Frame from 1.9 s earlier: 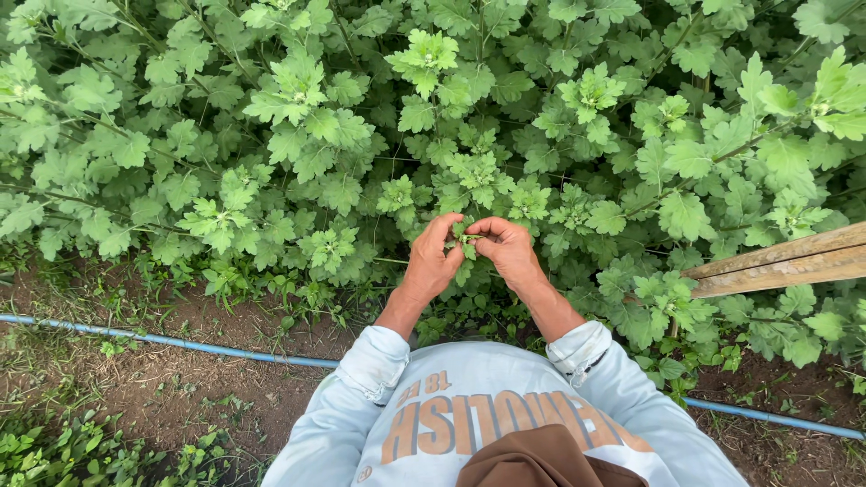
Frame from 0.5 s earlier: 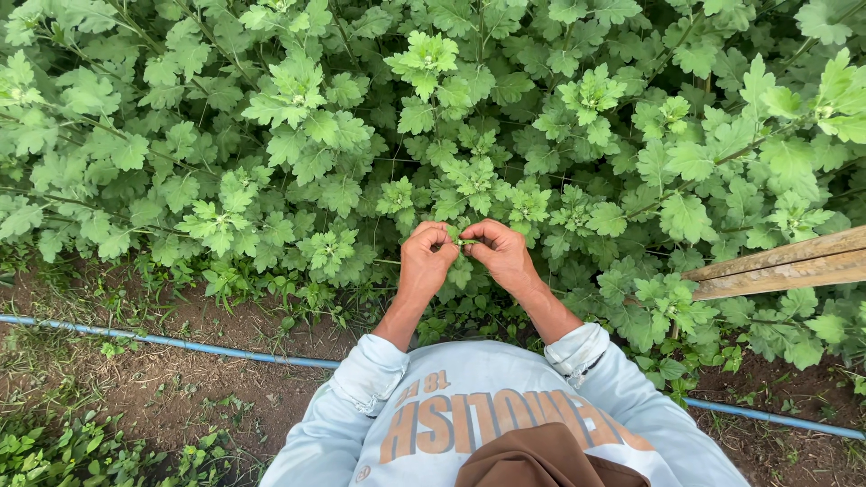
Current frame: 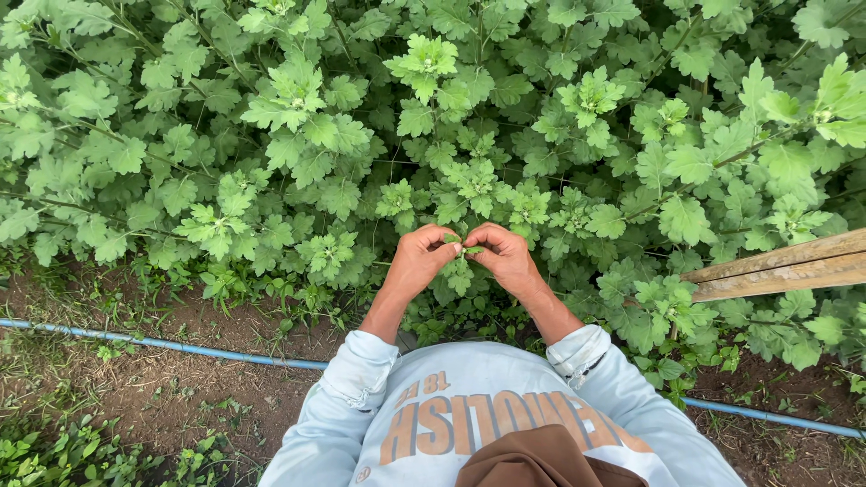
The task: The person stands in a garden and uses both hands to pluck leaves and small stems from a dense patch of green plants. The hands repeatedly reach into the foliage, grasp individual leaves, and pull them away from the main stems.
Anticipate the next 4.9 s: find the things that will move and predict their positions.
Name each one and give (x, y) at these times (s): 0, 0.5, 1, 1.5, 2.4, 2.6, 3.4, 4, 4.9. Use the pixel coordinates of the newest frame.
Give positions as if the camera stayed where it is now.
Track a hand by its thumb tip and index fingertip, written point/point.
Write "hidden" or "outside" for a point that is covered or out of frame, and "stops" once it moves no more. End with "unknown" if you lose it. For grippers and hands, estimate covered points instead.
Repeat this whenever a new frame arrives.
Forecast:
short chrysanthemum shoot: (461, 250) (464, 249) (469, 246) (467, 244) (455, 242) (450, 272) stops
small leafy chrysanthemum shoot: (474, 181) (474, 181) (474, 181) (474, 181) (474, 181) (474, 181) (407, 170) (402, 168) (395, 170)
left hand: (459, 247)/(460, 244) (461, 244)/(463, 241) (458, 241)/(465, 234) (454, 240)/(465, 230) (397, 204)/(401, 191) (294, 153)/(250, 139) (379, 163)/(379, 149) (380, 167)/(380, 158) (380, 170)/(379, 165)
right hand: (465, 250)/(466, 246) (466, 248)/(467, 243) (469, 245)/(470, 235) (467, 240)/(469, 231) (474, 237)/(468, 233) (465, 200)/(455, 194) (409, 172)/(399, 159) (400, 169)/(404, 172) (398, 172)/(405, 171)

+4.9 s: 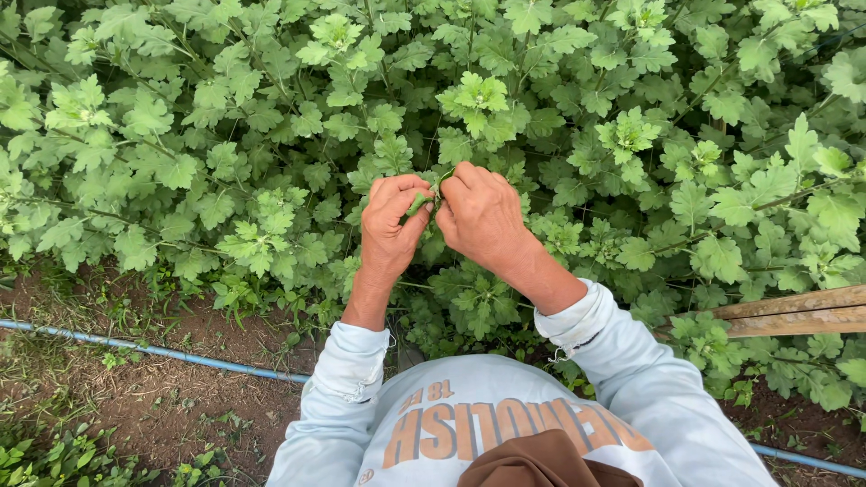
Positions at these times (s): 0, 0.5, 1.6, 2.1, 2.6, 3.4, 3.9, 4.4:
small leafy chrysanthemum shoot: (434, 196) (434, 198) (518, 224) stops
bright green chrysanthemum shoot: (478, 97) (478, 97) (480, 107) (489, 133) (489, 139) (485, 141) stops
left hand: (433, 199)/(433, 195) (427, 199)/(431, 194) (478, 126)/(471, 103) (479, 145)/(479, 132) (487, 156)/(485, 147) (476, 154)/(486, 148) (484, 152)/(486, 145) (486, 159)/(482, 150)
right hand: (448, 201)/(454, 201) (450, 196)/(447, 200) (494, 131)/(492, 115) (505, 138)/(499, 139) (496, 161)/(500, 150) (494, 160)/(494, 151) stops

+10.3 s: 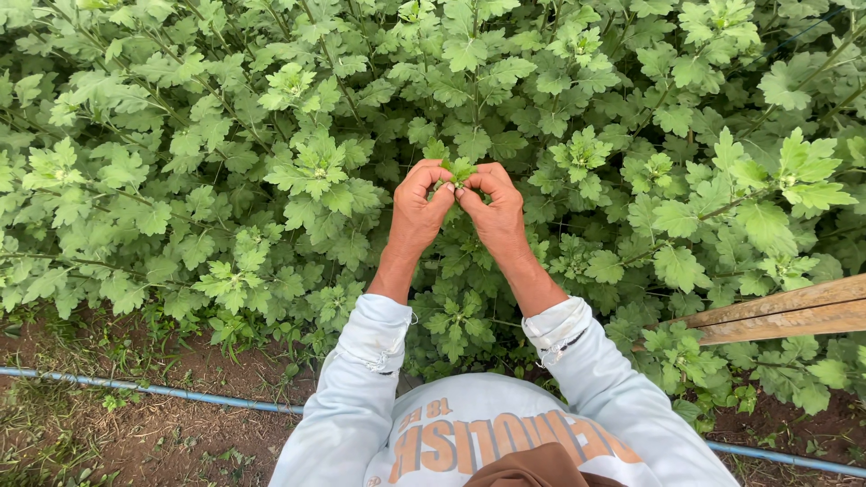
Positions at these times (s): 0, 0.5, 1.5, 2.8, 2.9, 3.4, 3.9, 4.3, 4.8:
bright green chrysanthemum shoot: (457, 173) (457, 170) (423, 131) stops
tall pale green chrysanthemum shoot: (288, 87) (288, 87) (290, 83) (375, 146) (374, 148) stops
left hand: (447, 184)/(450, 178) (448, 185)/(450, 176) (298, 109)/(278, 76) (377, 164)/(373, 154) (373, 165)/(372, 158) (371, 171)/(368, 165) stops
right hand: (461, 191)/(463, 192) (461, 188)/(463, 189) (346, 139)/(332, 113) (382, 163)/(388, 148) (383, 166)/(381, 159) (382, 172)/(382, 168) stops

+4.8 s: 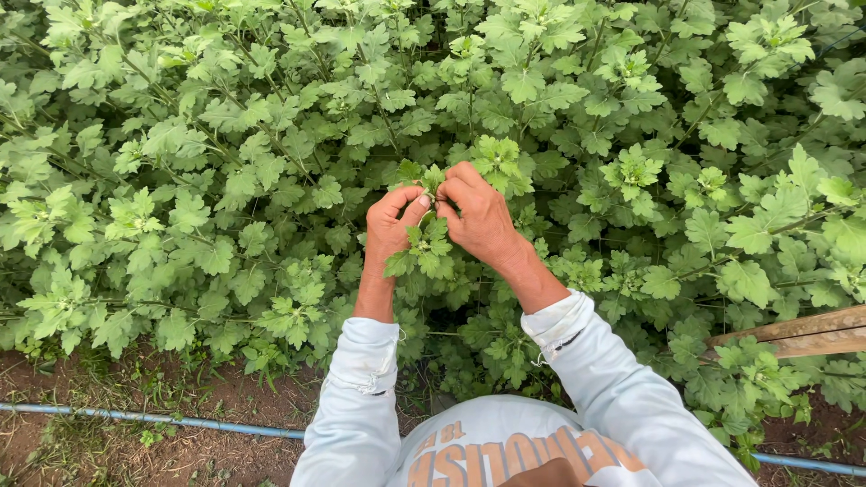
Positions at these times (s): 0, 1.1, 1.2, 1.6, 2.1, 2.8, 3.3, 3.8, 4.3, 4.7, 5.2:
left hand: (427, 200)/(428, 198) (422, 191)/(422, 187) (424, 192)/(424, 186) (424, 195)/(424, 188) (427, 199)/(429, 193) (426, 192)/(426, 198) (423, 192)/(419, 185) (423, 192)/(420, 180) (431, 194)/(431, 181) (433, 197)/(435, 186) (444, 199)/(437, 186)

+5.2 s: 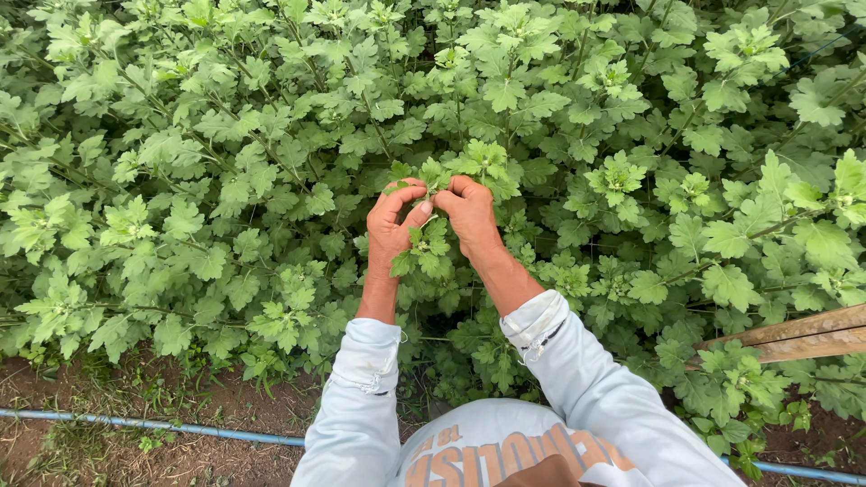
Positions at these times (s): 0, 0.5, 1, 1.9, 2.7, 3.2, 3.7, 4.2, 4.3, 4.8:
tall pale green chrysanthemum shoot: (429, 179) (430, 182) (429, 183) (420, 186) (419, 190) (415, 190) (415, 190) (420, 191) (419, 190) (390, 129)
left hand: (430, 205)/(423, 192) (431, 201)/(423, 192) (429, 210)/(421, 192) (416, 201)/(414, 199) (416, 201)/(413, 203) (413, 205)/(410, 205) (410, 204)/(408, 206) (418, 209)/(412, 202) (416, 211)/(410, 204) (344, 192)/(337, 178)
right hand: (435, 201)/(439, 203) (432, 204)/(432, 201) (436, 205)/(432, 203) (426, 201)/(423, 198) (425, 203)/(421, 200) (420, 203)/(417, 197) (418, 203)/(418, 201) (422, 203)/(420, 199) (418, 204)/(418, 198) (517, 113)/(531, 67)

